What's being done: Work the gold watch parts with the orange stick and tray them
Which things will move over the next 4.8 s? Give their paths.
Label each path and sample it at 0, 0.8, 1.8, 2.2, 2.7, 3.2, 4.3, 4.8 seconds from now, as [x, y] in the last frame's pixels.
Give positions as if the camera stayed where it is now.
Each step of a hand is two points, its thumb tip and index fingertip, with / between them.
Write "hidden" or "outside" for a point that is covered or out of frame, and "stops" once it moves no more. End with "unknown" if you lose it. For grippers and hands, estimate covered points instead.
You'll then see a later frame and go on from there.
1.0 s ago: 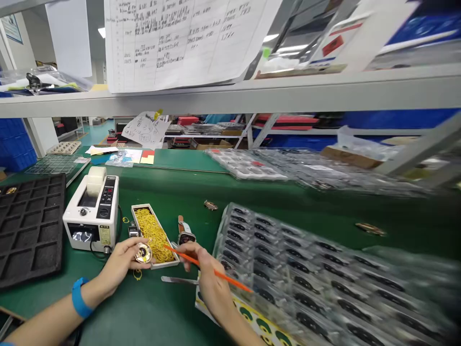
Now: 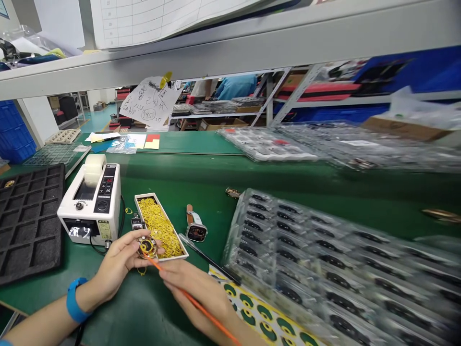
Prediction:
orange stick: [193, 302] [180, 301] [178, 280] [194, 246] [278, 198] [280, 200] [189, 257] [172, 260]
gold watch case: [147, 247] [149, 251] [155, 260] [138, 240] [140, 239] [144, 245] [159, 259] [154, 256]
left hand: [143, 240]/[151, 232] [154, 249]/[154, 237] [157, 273]/[165, 247] [147, 253]/[143, 228] [146, 245]/[141, 227] [153, 255]/[150, 230] [162, 267]/[166, 243] [165, 256]/[162, 247]
right hand: [169, 278]/[157, 278] [168, 280]/[151, 270] [165, 257]/[159, 261] [177, 241]/[187, 259] [271, 203]/[274, 202] [251, 203]/[250, 204] [166, 255]/[168, 266] [162, 254]/[161, 263]

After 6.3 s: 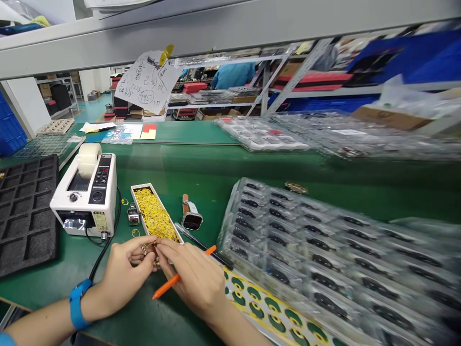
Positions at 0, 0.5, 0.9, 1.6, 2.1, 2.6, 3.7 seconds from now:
orange stick: [184, 273] [184, 276] [182, 275] [188, 286] [183, 284] [186, 256] [194, 255]
gold watch case: [150, 251] [150, 251] [150, 252] [148, 259] [145, 261] [147, 245] [158, 243]
dark round watch cover: hidden hidden hidden hidden hidden [147, 244] [158, 247]
left hand: [159, 256]/[161, 241] [157, 256]/[162, 244] [155, 254]/[162, 243] [155, 259]/[146, 255] [152, 265]/[146, 262] [152, 243]/[148, 254] [93, 215]/[94, 225]
right hand: [161, 251]/[155, 247] [159, 255]/[154, 251] [159, 254]/[153, 249] [160, 256]/[156, 263] [154, 260]/[157, 278] [161, 241]/[166, 265] [170, 253]/[162, 259]

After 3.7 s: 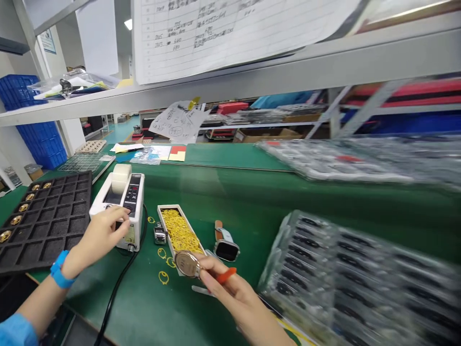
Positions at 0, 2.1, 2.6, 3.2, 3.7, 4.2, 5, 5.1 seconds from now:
orange stick: [225, 276] hidden hidden [229, 281] [228, 276] [239, 299] stops
gold watch case: [187, 263] hidden hidden [237, 208] stops
gold watch case: [5, 235] [5, 235] outside [138, 248] [178, 236] [177, 232] stops
left hand: [128, 222]/[128, 231] [91, 241]/[97, 231] outside [156, 248]/[157, 234] [173, 243]/[176, 235] [173, 241]/[172, 232] [172, 246]/[172, 234] [173, 246]/[173, 234]

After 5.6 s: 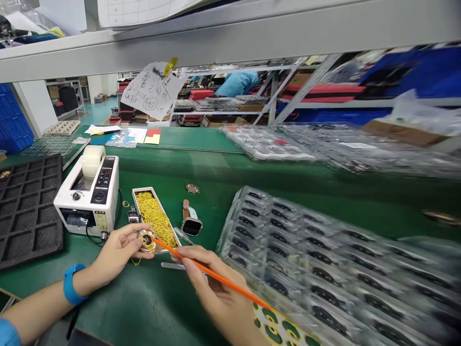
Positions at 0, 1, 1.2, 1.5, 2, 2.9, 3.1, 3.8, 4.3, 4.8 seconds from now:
orange stick: [212, 274] [198, 276] [195, 275] [193, 273] [215, 282] [220, 279] [213, 273] [164, 259] [181, 253] [185, 235]
gold watch case: [146, 241] [140, 236] [144, 237] [146, 239] [141, 237] [143, 247] [141, 250] [142, 247] [140, 238] [137, 235]
left hand: [149, 238]/[153, 226] [148, 239]/[147, 226] [146, 242]/[150, 229] [145, 241]/[151, 229] [151, 240]/[147, 224] [157, 247]/[150, 237] [157, 251]/[148, 243] [147, 257]/[152, 234] [144, 248]/[148, 228] [146, 242]/[141, 223]
right hand: [186, 259]/[176, 257] [175, 265]/[161, 265] [173, 264]/[160, 264] [171, 264]/[159, 266] [183, 263]/[173, 260] [196, 258]/[183, 244] [200, 261]/[180, 243] [156, 248]/[150, 246] [158, 245]/[159, 255] [187, 237]/[180, 235]

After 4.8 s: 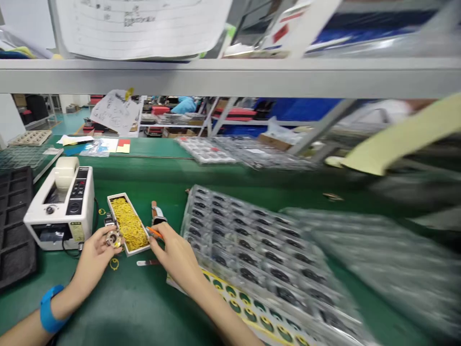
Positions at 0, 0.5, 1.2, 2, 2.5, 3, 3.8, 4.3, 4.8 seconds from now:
orange stick: [156, 234] [255, 254] [277, 260] [156, 240] [161, 239] [158, 242] [149, 246] [141, 249] [138, 244]
gold watch case: [113, 238] [114, 239] [121, 244] [126, 242] [129, 240] [129, 242] [128, 245] [125, 245] [123, 246]
left hand: [123, 245]/[117, 229] [117, 236]/[116, 227] [119, 240]/[122, 228] [124, 243]/[127, 228] [124, 241]/[124, 227] [126, 244]/[130, 231] [128, 247]/[130, 236] [130, 242]/[127, 238] [128, 247]/[129, 248]
right hand: [157, 236]/[152, 234] [263, 254]/[256, 260] [249, 251]/[239, 252] [134, 238]/[135, 248] [140, 234]/[140, 242] [138, 237]/[136, 246] [133, 242]/[132, 249] stops

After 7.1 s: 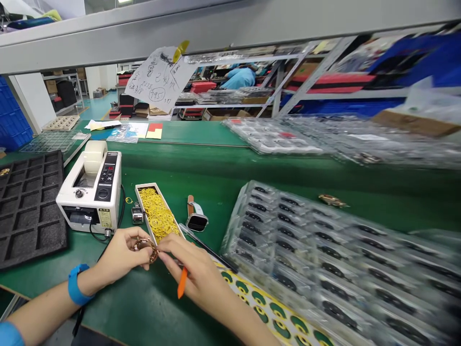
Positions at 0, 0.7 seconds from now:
orange stick: [182, 282] [186, 262]
gold watch case: [146, 251] [149, 241]
left hand: [161, 255]/[152, 250] [164, 245]/[158, 244]
right hand: [159, 252]/[156, 261] [163, 242]/[170, 264]

